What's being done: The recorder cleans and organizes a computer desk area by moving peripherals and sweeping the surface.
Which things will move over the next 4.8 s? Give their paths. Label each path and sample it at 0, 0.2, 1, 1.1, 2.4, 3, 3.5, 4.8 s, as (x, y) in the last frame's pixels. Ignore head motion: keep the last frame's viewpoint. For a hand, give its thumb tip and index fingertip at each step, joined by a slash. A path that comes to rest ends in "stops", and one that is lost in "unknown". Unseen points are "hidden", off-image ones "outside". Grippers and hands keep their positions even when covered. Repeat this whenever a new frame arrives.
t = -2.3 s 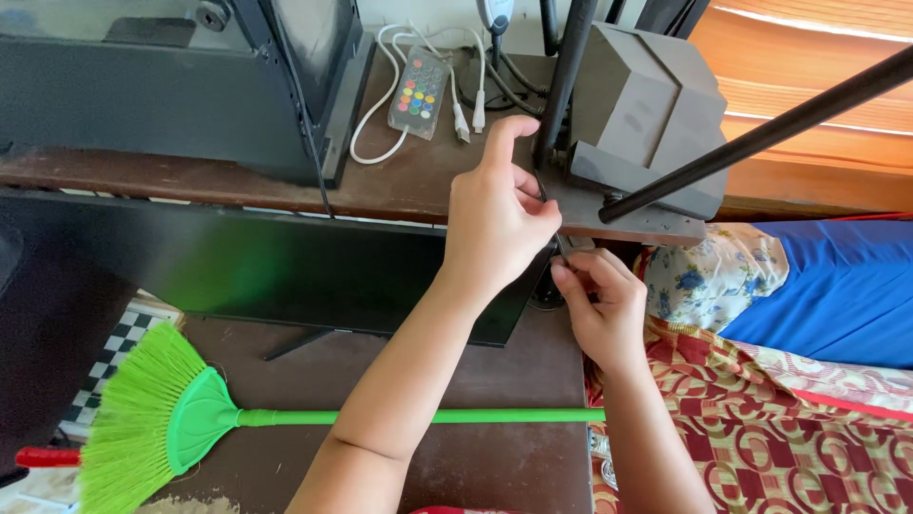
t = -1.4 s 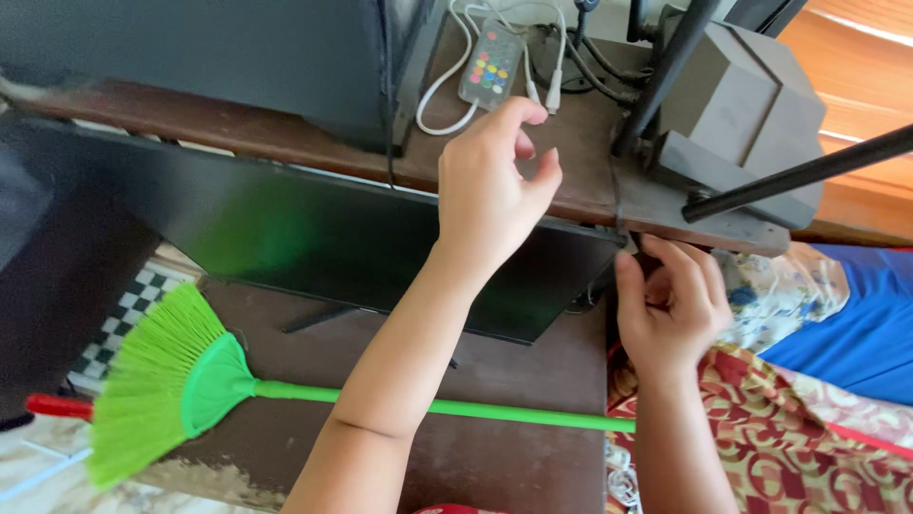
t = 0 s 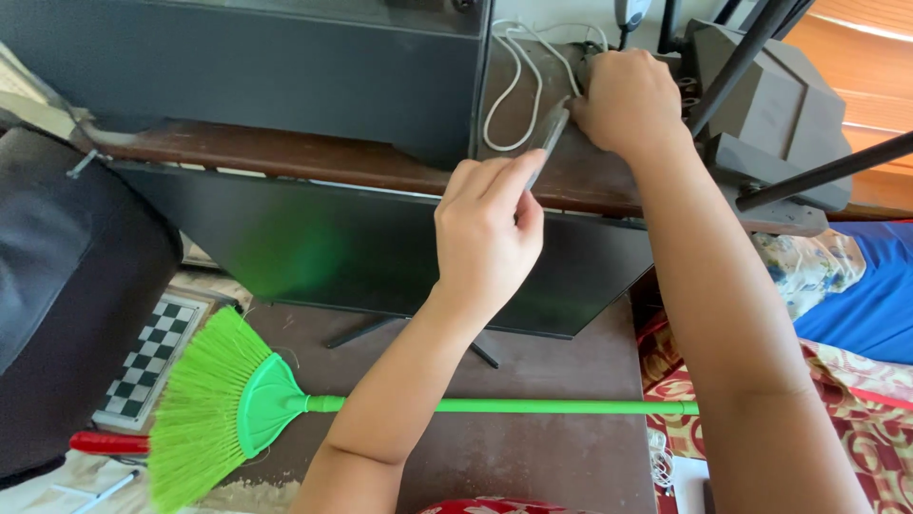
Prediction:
small gray remote with colored buttons: (546, 143) (529, 170) (522, 230) (521, 234) (485, 436) (496, 508) stops
white USB cable: (525, 74) (526, 83) (550, 158) (554, 159) (538, 417) (544, 436) (595, 404) (569, 405)
left hand: (521, 191)/(538, 152) (501, 205)/(514, 171) (501, 237)/(494, 213) (503, 239)/(493, 216) (471, 415)/(476, 397) (576, 378)/(582, 368) (573, 401)/(571, 412) (563, 396)/(578, 386)
right hand: (574, 108)/(598, 94) (579, 109)/(602, 95) (619, 162)/(633, 114) (616, 159)/(631, 104) (578, 417)/(575, 401) (625, 421)/(607, 407) (682, 341)/(661, 339) (635, 437)/(589, 432)

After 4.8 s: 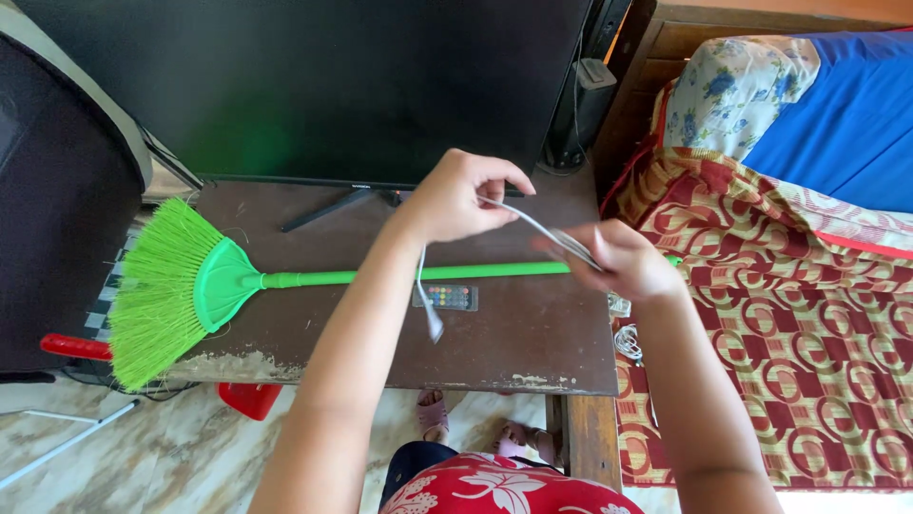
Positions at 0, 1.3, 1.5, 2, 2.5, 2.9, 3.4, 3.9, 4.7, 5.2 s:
small gray remote with colored buttons: (445, 297) (445, 297) (445, 297) (445, 297) (445, 297) (445, 297) (461, 297) (540, 269) (674, 365) (636, 369)
white USB cable: (521, 217) (567, 232) (557, 220) (575, 213) (545, 223) (518, 233) (520, 243) (592, 259) (708, 363) (662, 376)
left hand: (514, 207)/(528, 194) (547, 219)/(562, 227) (545, 227)/(552, 233) (564, 228)/(570, 223) (511, 210)/(516, 228) (483, 274)/(482, 258) (454, 299)/(454, 283) (541, 276)/(533, 266) (672, 368)/(657, 349) (674, 385)/(651, 367)
right hand: (587, 236)/(545, 247) (604, 211)/(565, 208) (586, 213)/(558, 209) (574, 221)/(575, 214) (572, 220)/(572, 218) (547, 226)/(545, 224) (551, 237)/(546, 235) (612, 263)/(606, 261) (689, 370)/(703, 353) (649, 387)/(660, 371)

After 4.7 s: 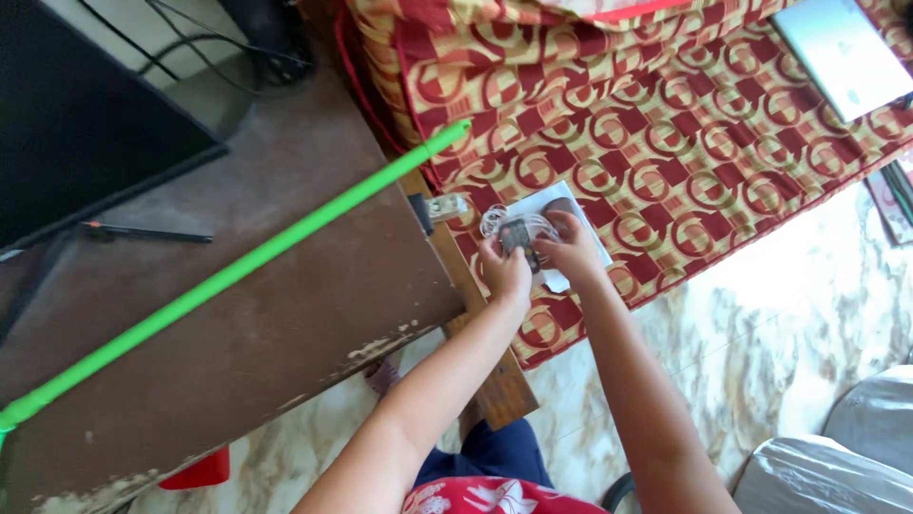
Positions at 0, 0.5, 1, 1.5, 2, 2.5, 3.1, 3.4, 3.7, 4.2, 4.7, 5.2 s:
small gray remote with colored buttons: (518, 244) (509, 254) (499, 265) (499, 265) hidden hidden hidden hidden hidden hidden hidden hidden
white USB cable: (536, 231) (528, 252) (504, 246) hidden hidden hidden hidden hidden hidden hidden hidden hidden
left hand: (517, 250)/(499, 236) (541, 255)/(518, 247) (552, 253)/(528, 224) (222, 218)/(226, 170) outside unknown
right hand: (531, 243)/(541, 215) (526, 265)/(531, 243) (519, 223)/(520, 209) (258, 164)/(260, 158) outside unknown

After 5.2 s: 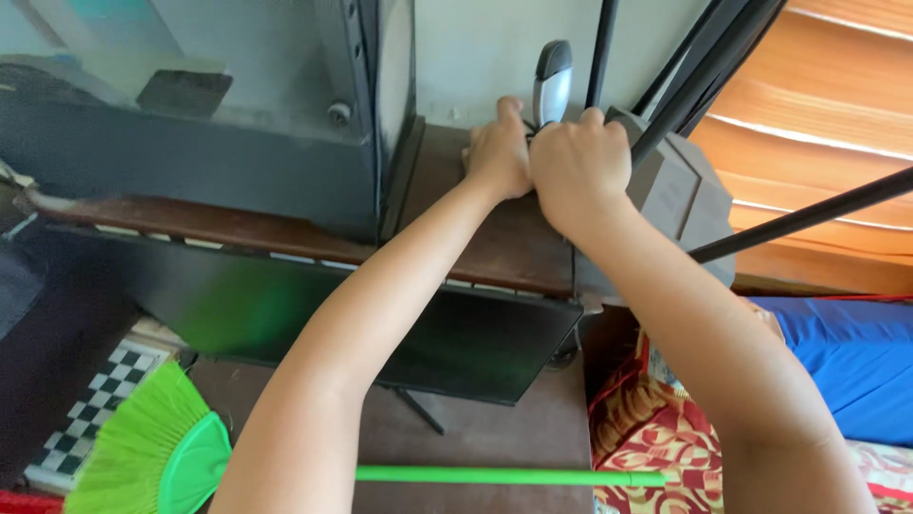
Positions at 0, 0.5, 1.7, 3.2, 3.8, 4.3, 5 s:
silver and black desk microphone: (551, 97) (554, 99) (575, 97) (545, 130) (515, 66) (509, 101) (504, 118)
gray router with black antennas: (671, 207) (682, 209) (697, 203) (711, 217) (712, 212) (692, 216) (685, 212)
left hand: (544, 160)/(513, 102) (559, 168)/(515, 106) (573, 87)/(582, 30) (534, 127)/(571, 62) (494, 97)/(493, 71) (516, 124)/(493, 97) (527, 140)/(490, 104)
right hand: (559, 166)/(564, 160) (567, 169)/(571, 158) (591, 162)/(591, 159) (610, 150)/(615, 141) (599, 171)/(601, 171) (577, 212)/(574, 201) (608, 374)/(608, 353)

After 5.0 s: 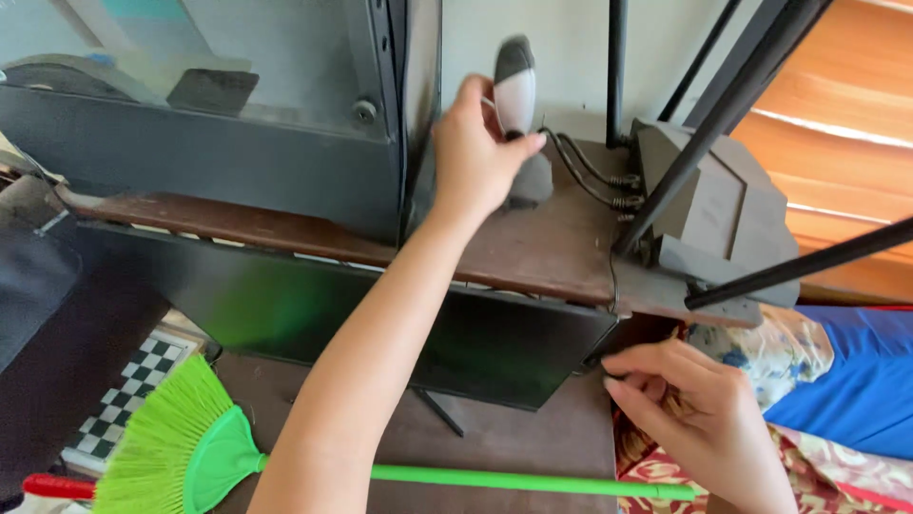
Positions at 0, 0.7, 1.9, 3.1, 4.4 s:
silver and black desk microphone: (516, 114) (478, 125) (494, 149) (494, 149) hidden
gray router with black antennas: (713, 211) (713, 211) (709, 218) (671, 229) hidden
left hand: (540, 137)/(502, 100) (496, 148)/(474, 69) (631, 231)/(628, 202) (586, 283)/(580, 244) outside
right hand: (620, 382)/(620, 360) (601, 392)/(599, 372) (789, 245)/(767, 225) (761, 293)/(751, 280) outside

